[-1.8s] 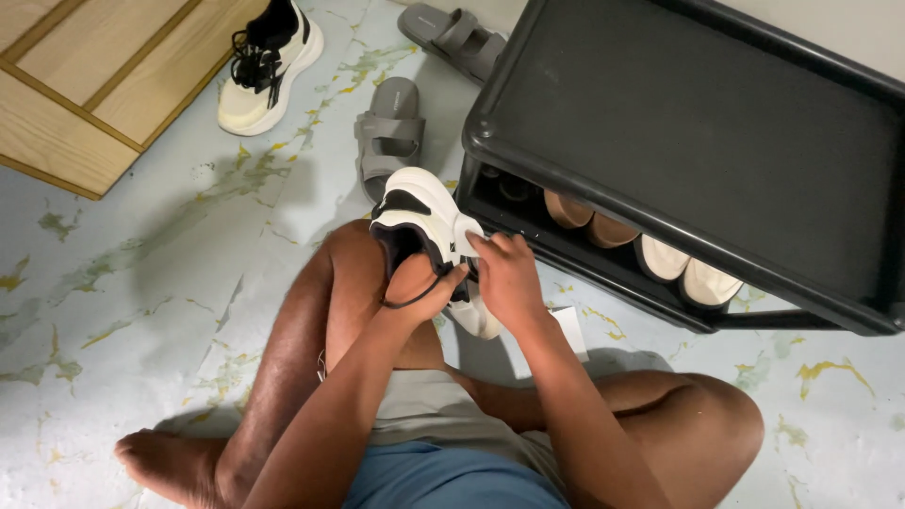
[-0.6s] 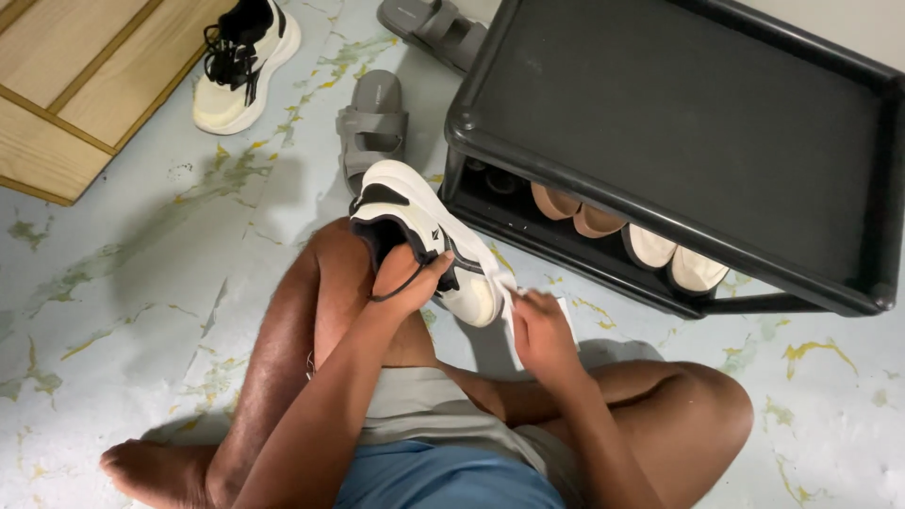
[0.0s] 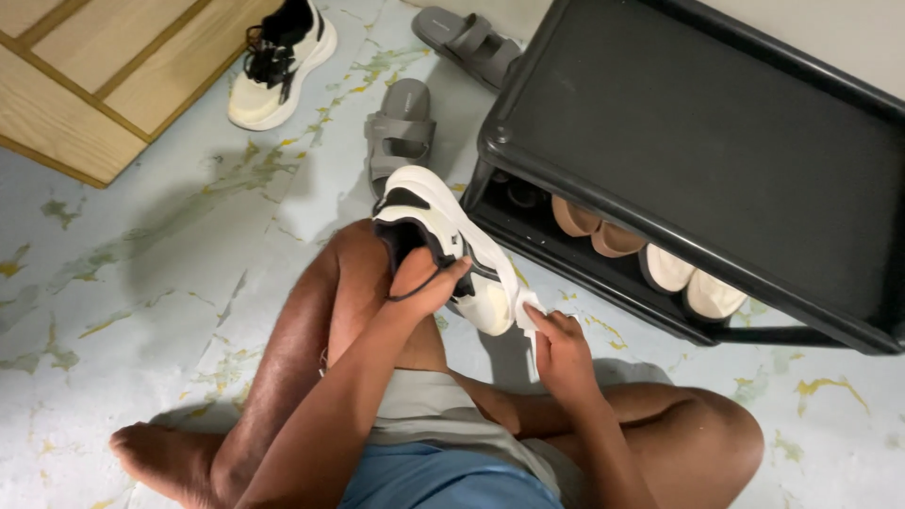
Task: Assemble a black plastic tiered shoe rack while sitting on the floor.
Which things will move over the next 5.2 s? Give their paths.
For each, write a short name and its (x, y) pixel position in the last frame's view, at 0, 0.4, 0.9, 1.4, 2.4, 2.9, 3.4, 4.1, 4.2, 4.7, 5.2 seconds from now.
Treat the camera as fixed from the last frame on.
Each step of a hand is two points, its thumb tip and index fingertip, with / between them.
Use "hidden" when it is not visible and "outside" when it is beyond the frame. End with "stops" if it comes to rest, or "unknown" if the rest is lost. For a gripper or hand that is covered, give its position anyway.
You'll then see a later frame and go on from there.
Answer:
white and black sneaker: (447, 245) (439, 240) (441, 241) (421, 246) stops
white cleaning wipe: (527, 312) (472, 230) (522, 291) (485, 270) (491, 273) (486, 285) (457, 246) (470, 255) (463, 254) (489, 269) (493, 298)
left hand: (467, 260)/(457, 256) (468, 263)/(456, 265) (460, 254)/(451, 247) (441, 262)/(431, 255) (445, 267)/(433, 262) stops
right hand: (539, 331)/(525, 303) (488, 255)/(472, 226) (529, 313)/(517, 286) (495, 296)/(482, 266) (503, 302)/(492, 271) (496, 309)/(483, 280) (476, 271)/(458, 242) (486, 278)/(470, 247) (479, 281)/(464, 251) (505, 293)/(490, 262) (505, 321)/(491, 293)

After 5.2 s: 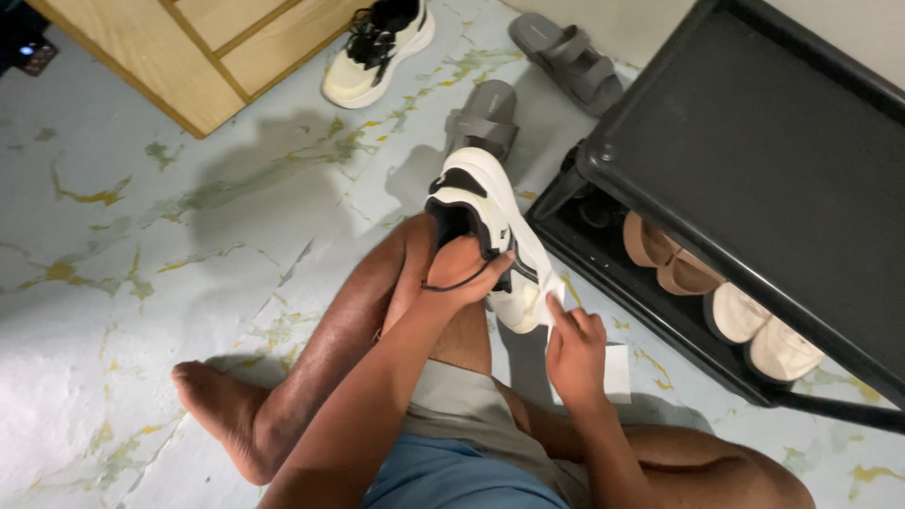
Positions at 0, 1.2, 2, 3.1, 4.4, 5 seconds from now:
white cleaning wipe: (552, 300) (545, 249) (538, 243) (560, 296) (545, 263) (534, 241)
right hand: (559, 326)/(551, 295) (556, 275)/(546, 246) (549, 267)/(538, 238) (568, 320)/(560, 291) (549, 293)/(544, 261) (543, 273)/(539, 239)

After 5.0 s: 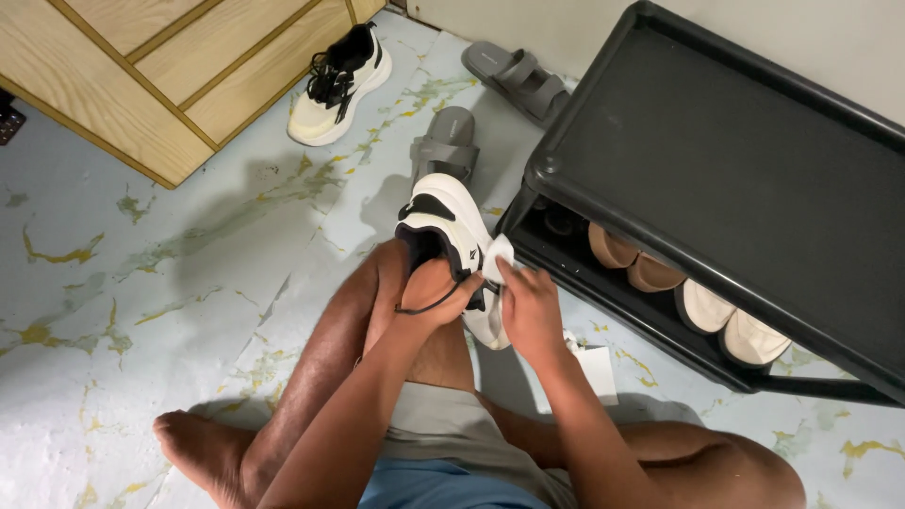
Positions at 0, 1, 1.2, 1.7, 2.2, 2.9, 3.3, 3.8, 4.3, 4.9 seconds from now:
white cleaning wipe: (498, 259) (525, 329) (522, 282) (524, 321) (503, 265) (509, 259) (535, 312) (524, 287) (525, 271) (536, 295)
left hand: (482, 275)/(471, 273) (481, 269)/(468, 261) (480, 270)/(468, 268) (479, 269)/(467, 265) (476, 268)/(466, 266) (475, 261)/(463, 256) (478, 266)/(471, 261) (481, 265)/(473, 264) (484, 271)/(474, 273) (484, 269)/(473, 272)
right hand: (510, 289)/(502, 257) (534, 350)/(527, 321) (532, 313)/(523, 281) (535, 345)/(525, 316) (512, 293)/(502, 265) (519, 286)/(508, 260) (537, 337)/(528, 308) (527, 314)/(519, 285) (532, 295)/(523, 264) (542, 323)/(535, 295)

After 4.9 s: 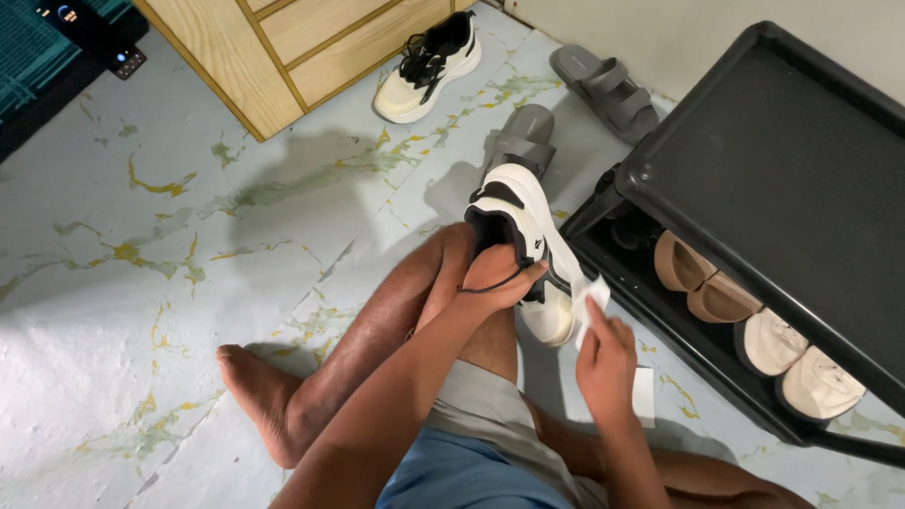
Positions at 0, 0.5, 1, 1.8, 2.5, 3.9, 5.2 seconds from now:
white and black sneaker: (525, 247) (524, 249) (521, 247) (522, 251) (521, 248) (624, 310) (610, 299)
white cleaning wipe: (591, 300) (581, 323) (577, 275) (582, 300) (573, 280) (739, 350) (672, 333)
left hand: (544, 264)/(530, 266) (541, 264)/(530, 266) (542, 262)/(527, 267) (543, 265)/(531, 265) (543, 265)/(528, 265) (645, 347)/(645, 316) (635, 344)/(626, 316)
right hand: (592, 329)/(590, 299) (578, 351)/(577, 320) (578, 303)/(575, 273) (580, 323)/(578, 296) (575, 306)/(570, 278) (723, 380)/(736, 345) (681, 349)/(679, 316)

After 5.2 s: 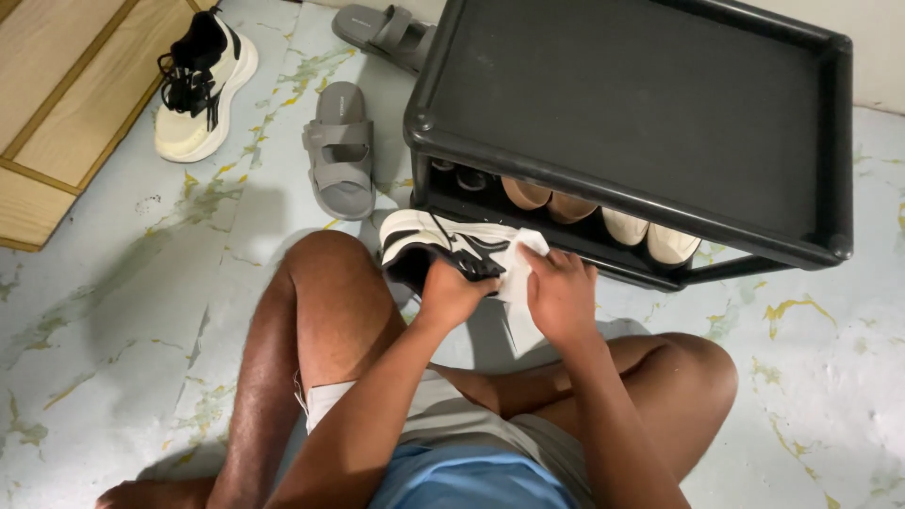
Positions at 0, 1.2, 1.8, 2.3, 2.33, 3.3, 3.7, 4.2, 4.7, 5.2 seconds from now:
white and black sneaker: (464, 254) (479, 257) (488, 265) (475, 257) (475, 257) (469, 257) (472, 257) (473, 253) (469, 251) (464, 253)
white cleaning wipe: (523, 262) (558, 232) (539, 222) (523, 221) (522, 216) (512, 224) (517, 225) (508, 252) (504, 211) (512, 216)
left hand: (499, 285)/(485, 263) (495, 269)/(490, 255) (484, 260)/(486, 263) (462, 248)/(474, 252) (462, 249)/(474, 252) (459, 251)/(468, 255) (460, 248)/(469, 253) stops
right hand: (535, 271)/(522, 244) (565, 265)/(556, 231) (534, 257)/(534, 220) (518, 254)/(515, 217) (518, 248)/(514, 211) (502, 255)/(499, 221) (511, 262)/(508, 227) (502, 280)/(502, 247) (499, 238)/(493, 206) (510, 242)/(510, 208)

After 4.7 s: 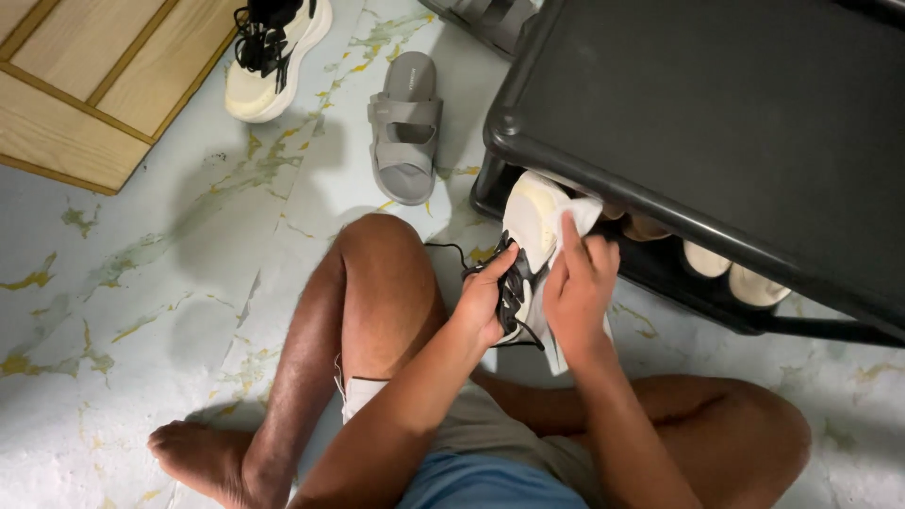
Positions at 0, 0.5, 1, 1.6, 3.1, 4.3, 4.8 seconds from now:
white cleaning wipe: (577, 219) (585, 227) (557, 281) (566, 258) (548, 291) (559, 301) (589, 250)
left hand: (512, 247)/(527, 255) (513, 244)/(527, 251) (509, 242)/(522, 247) (514, 243)/(525, 250) (512, 240)/(525, 243) (556, 304)/(528, 278) (551, 303)/(541, 294)
right hand: (566, 248)/(566, 213) (578, 254)/(585, 219) (555, 310)/(552, 274) (555, 286)/(557, 249) (548, 305)/(547, 296) (556, 305)/(560, 284) (574, 278)/(582, 246)

